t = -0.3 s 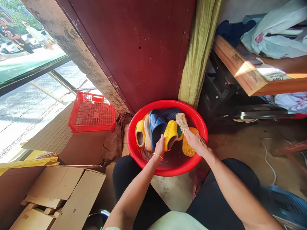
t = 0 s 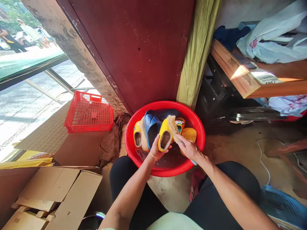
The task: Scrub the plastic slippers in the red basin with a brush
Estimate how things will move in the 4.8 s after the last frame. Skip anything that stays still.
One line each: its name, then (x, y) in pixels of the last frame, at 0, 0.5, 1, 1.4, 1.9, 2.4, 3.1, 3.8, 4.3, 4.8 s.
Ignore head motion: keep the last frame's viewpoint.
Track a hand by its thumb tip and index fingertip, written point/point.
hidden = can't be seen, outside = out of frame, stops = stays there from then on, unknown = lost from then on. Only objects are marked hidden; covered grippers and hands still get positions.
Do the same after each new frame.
scrub brush with light blue handle: (179, 137) (185, 130) (168, 138) (182, 136) (184, 137) (172, 150) (184, 146) (196, 134) (195, 134) (188, 131)
yellow child's slipper: (166, 134) (170, 135) (171, 132) (172, 138) (172, 139) (172, 139) (170, 143) (177, 143) (171, 153) (171, 153)
blue plastic slipper: (152, 128) (152, 128) (152, 128) (161, 125) (159, 125) (160, 126) stops
left hand: (160, 135)/(170, 138) (160, 135)/(173, 140) (171, 144)/(161, 133) (174, 150)/(165, 133) (165, 145)/(159, 134) (158, 137)/(161, 138) (170, 149)/(164, 141) (176, 149)/(174, 138) (190, 150)/(182, 137) (172, 139)/(171, 134)
right hand: (181, 141)/(176, 133) (184, 137)/(181, 129) (176, 146)/(172, 137) (184, 143)/(181, 135) (185, 144)/(182, 136) (177, 157)/(170, 152) (185, 151)/(180, 146) (195, 138)/(191, 132) (195, 136)/(192, 130) (186, 136)/(183, 129)

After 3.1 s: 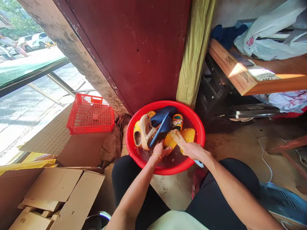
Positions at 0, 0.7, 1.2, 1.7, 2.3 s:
scrub brush with light blue handle: (184, 144) (195, 133) (195, 132) (187, 130) (181, 130)
yellow child's slipper: (170, 142) (176, 141) (171, 151) stops
yellow child's slipper with green insole: (188, 137) (188, 137) (192, 137) (186, 130) (166, 132)
left hand: (170, 148)/(164, 141) (176, 147)/(174, 137) (190, 149)/(182, 136) (172, 138)/(170, 133) (163, 136)/(168, 138)
right hand: (185, 150)/(180, 145) (194, 136)/(191, 131) (194, 134)/(191, 129) (186, 135)/(182, 128) (183, 135)/(179, 127)

